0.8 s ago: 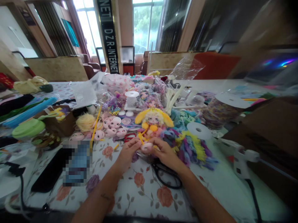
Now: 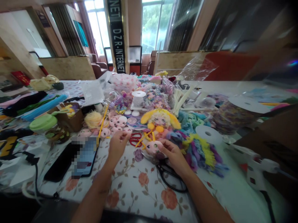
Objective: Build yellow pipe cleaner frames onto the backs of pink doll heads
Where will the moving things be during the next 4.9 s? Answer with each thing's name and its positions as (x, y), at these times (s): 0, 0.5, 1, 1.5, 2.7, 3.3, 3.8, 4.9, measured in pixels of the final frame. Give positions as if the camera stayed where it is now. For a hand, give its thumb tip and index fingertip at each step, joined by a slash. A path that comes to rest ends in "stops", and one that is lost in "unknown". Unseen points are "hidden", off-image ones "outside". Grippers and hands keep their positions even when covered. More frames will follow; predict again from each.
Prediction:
long yellow pipe cleaner: (102, 124) (102, 124) (102, 124) (102, 124) (102, 124) (102, 124) (102, 124) (109, 120)
left hand: (130, 134)/(129, 136) (101, 137)/(105, 135) (108, 138)/(110, 138) (110, 131)/(113, 130) (98, 113)/(101, 113) (69, 106)/(67, 102) (95, 115)/(93, 115) (124, 130)/(126, 128)
right hand: (158, 144)/(157, 147) (138, 164)/(136, 165) (145, 162)/(140, 159) (146, 161)/(141, 160) (150, 148)/(148, 149) (153, 146)/(152, 145) (154, 145)/(152, 145) (172, 138)/(171, 136)

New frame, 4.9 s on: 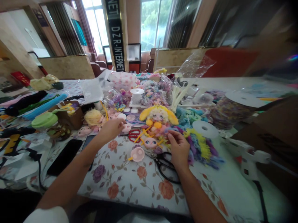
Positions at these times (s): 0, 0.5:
long yellow pipe cleaner: (108, 116) (107, 123)
left hand: (123, 127)/(125, 124) (128, 161)/(135, 160)
right hand: (169, 133)/(168, 131) (141, 137)/(139, 138)

